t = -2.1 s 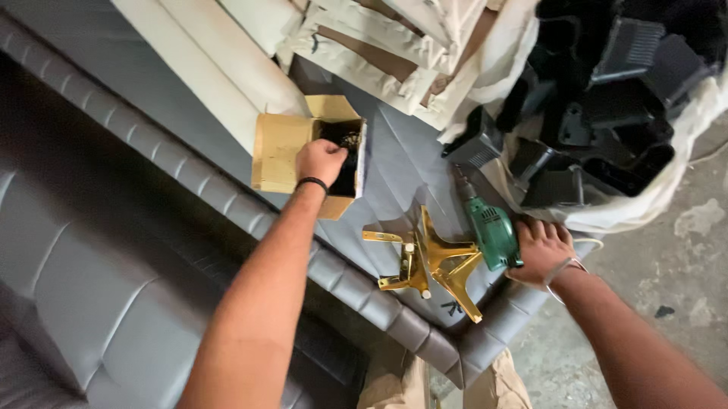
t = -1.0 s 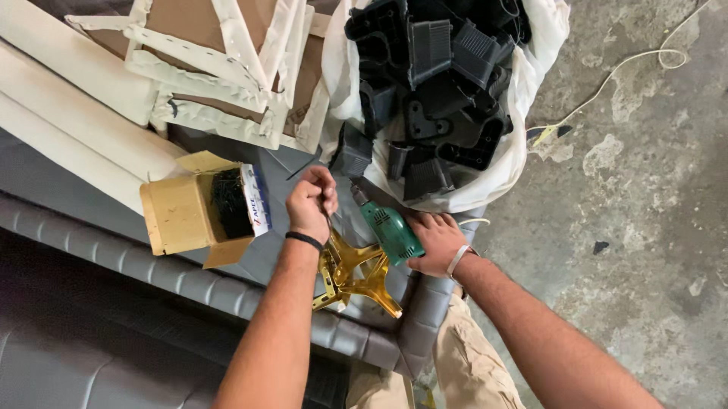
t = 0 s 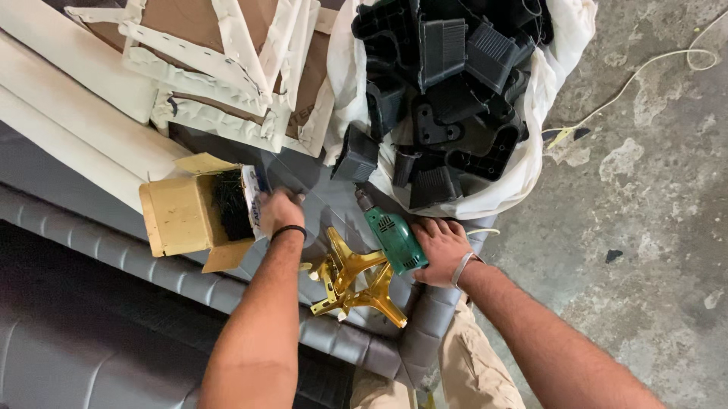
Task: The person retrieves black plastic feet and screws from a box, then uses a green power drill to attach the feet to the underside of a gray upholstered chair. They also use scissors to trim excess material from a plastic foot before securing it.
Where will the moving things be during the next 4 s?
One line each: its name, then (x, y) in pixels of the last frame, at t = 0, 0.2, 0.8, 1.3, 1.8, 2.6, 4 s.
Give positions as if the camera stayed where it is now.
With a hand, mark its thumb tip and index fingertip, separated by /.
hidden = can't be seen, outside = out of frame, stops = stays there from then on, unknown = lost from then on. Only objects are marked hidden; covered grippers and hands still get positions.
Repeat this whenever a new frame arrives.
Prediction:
green power drill: (394, 237) (394, 237) (394, 237) (394, 240) (432, 214) (415, 227) outside
black ribbed plastic foot: (355, 156) (355, 156) (362, 153) (353, 191) (355, 268) (362, 319) outside
black ribbed plastic foot: (433, 186) (433, 186) (433, 186) (433, 186) (442, 181) (417, 174) outside
left hand: (298, 198)/(286, 195) (302, 194)/(294, 185) (368, 173)/(345, 165) (353, 200)/(339, 206) (352, 271)/(344, 283) (363, 318)/(351, 330) outside
right hand: (418, 278)/(415, 224) (418, 280)/(413, 224) (421, 280)/(413, 223) (428, 256)/(419, 228) (467, 247)/(459, 205) (452, 240)/(440, 212) outside

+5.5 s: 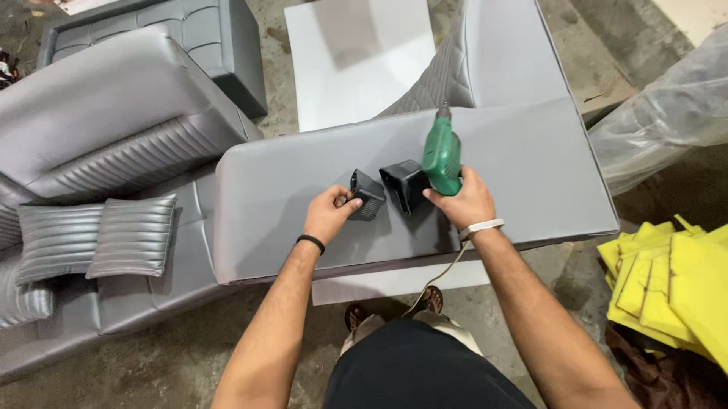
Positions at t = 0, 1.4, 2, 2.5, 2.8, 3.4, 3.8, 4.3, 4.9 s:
green power drill: (441, 156) (474, 158) stops
black ribbed plastic foot: (405, 185) (413, 206) (407, 201) (412, 208) (419, 208) (417, 206) (408, 210) stops
left hand: (359, 203)/(349, 201) (278, 179)/(281, 170) (302, 185)/(316, 182) (395, 209)/(399, 196) (439, 235)/(398, 192) (418, 231)/(402, 183) (401, 257)/(386, 217) (353, 235)/(352, 220) (357, 224)/(355, 212)
right hand: (427, 194)/(454, 174) (406, 219)/(420, 199) (403, 231)/(407, 217) (435, 187)/(448, 181) (432, 183)/(440, 180) (427, 190)/(433, 187) (429, 185)/(436, 181) (429, 186)/(436, 183) (429, 192)/(435, 189)

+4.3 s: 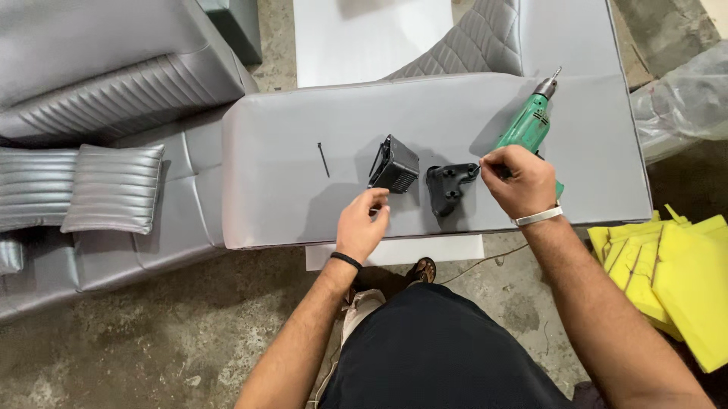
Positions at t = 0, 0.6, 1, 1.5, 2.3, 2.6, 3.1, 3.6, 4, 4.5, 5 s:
green power drill: (526, 128) (526, 128) (526, 128) (526, 128) (526, 128) (526, 128) (526, 128) (532, 134) (523, 134) (660, 339) (635, 361)
black ribbed plastic foot: (449, 186) (449, 186) (445, 182) (454, 185) (464, 191) (467, 188) (465, 186) (457, 191) (470, 196) (590, 250) (613, 232)
bunch of black screws: (323, 159) (323, 159) (325, 155) (327, 150) (500, 180) hidden hidden hidden hidden hidden hidden
left hand: (386, 207)/(385, 191) (391, 197)/(389, 183) (343, 159)/(322, 142) (322, 158)/(321, 142) (453, 189)/(449, 177) (452, 192)/(451, 185) (454, 191)/(452, 187) (451, 203)/(437, 181) (459, 204)/(460, 171) (568, 252)/(599, 217) (588, 239)/(625, 209)
right hand: (482, 161)/(491, 159) (476, 168)/(483, 165) (466, 163)/(471, 158) (471, 189)/(481, 175) (473, 202)/(486, 183) (471, 201)/(485, 182) (471, 203)/(481, 183) (512, 180)/(525, 159) (528, 176)/(536, 159) (626, 370)/(660, 356) (621, 392)/(631, 374)

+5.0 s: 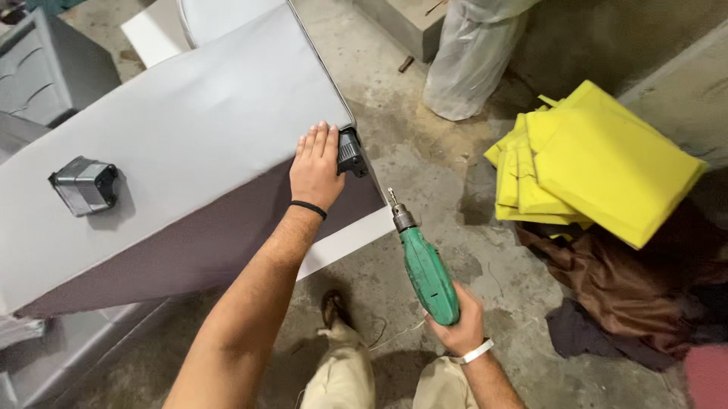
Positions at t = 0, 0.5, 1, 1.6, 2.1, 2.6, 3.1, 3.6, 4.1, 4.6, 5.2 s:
green power drill: (429, 274) (406, 291) (426, 259) (406, 249) (402, 248) (402, 246) (402, 237) (403, 240) (397, 224) (398, 218) (398, 241)
black ribbed plastic foot: (350, 152) (349, 154) (351, 152) (354, 152) (353, 150) (353, 151) (358, 143) (356, 142) (355, 133) (356, 131) (349, 130)
left hand: (338, 169)/(333, 125) (330, 166)/(331, 126) (329, 162)/(334, 126) (325, 156)/(334, 126) (328, 161)/(334, 125) (330, 162)/(335, 125) (343, 158)/(345, 116) (353, 165)/(363, 99) (353, 158)/(365, 94) (355, 153)/(363, 93) (337, 88)/(342, 74)
right hand: (428, 313)/(437, 289) (405, 331)/(428, 301) (420, 295)/(426, 277) (404, 280)/(406, 266) (399, 279)/(402, 265) (402, 273)/(404, 256) (401, 262)/(404, 248) (403, 263)/(405, 245) (402, 245)/(403, 227) (398, 240)/(399, 223) (397, 271)/(398, 254)

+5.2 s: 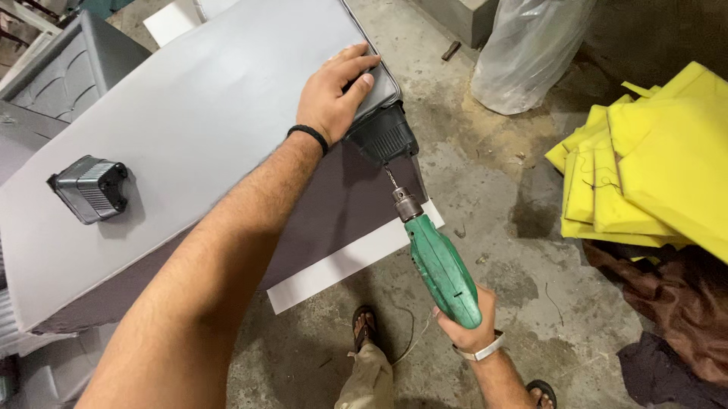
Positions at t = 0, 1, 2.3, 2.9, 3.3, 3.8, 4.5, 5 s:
green power drill: (442, 270) (433, 259) (426, 245) (485, 326) (403, 297) (200, 179) (213, 131) (213, 131)
black ribbed plastic foot: (89, 189) (89, 189) (89, 189) (89, 189) (89, 189) (89, 189) (93, 193) (57, 202)
left hand: (370, 78)/(377, 59) (391, 62)/(387, 64) (390, 57)/(391, 61) (382, 57)/(378, 33) (297, 286)/(294, 262) outside outside (67, 331)/(75, 319)
right hand: (439, 310)/(442, 288) (437, 287)/(437, 262) (429, 279)/(432, 247) (485, 372)/(492, 344) (403, 350)/(414, 324) (206, 237)/(227, 194) (145, 200)/(170, 164) (119, 197)/(137, 180)

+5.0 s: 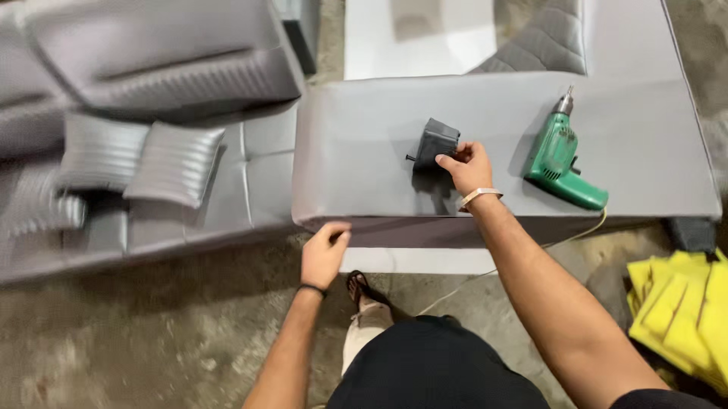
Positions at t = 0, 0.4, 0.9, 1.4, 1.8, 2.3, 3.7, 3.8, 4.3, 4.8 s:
black ribbed plastic foot: (437, 148) (440, 153) (441, 136) (450, 152) (444, 161) (435, 164) stops
left hand: (346, 235)/(345, 227) (412, 170)/(410, 167) (423, 177)/(427, 173) (442, 179)/(424, 158) (447, 183)/(425, 154) (448, 185)/(424, 156) (447, 183)/(426, 159) (445, 185)/(427, 158) stops
right hand: (440, 157)/(455, 151) (433, 170)/(453, 165) (427, 182)/(421, 161) (463, 129)/(468, 121) (452, 132)/(455, 128) (443, 146)/(444, 144) (445, 147)/(447, 144) (444, 144)/(446, 140) (451, 155)/(450, 151) (452, 154)/(452, 148)

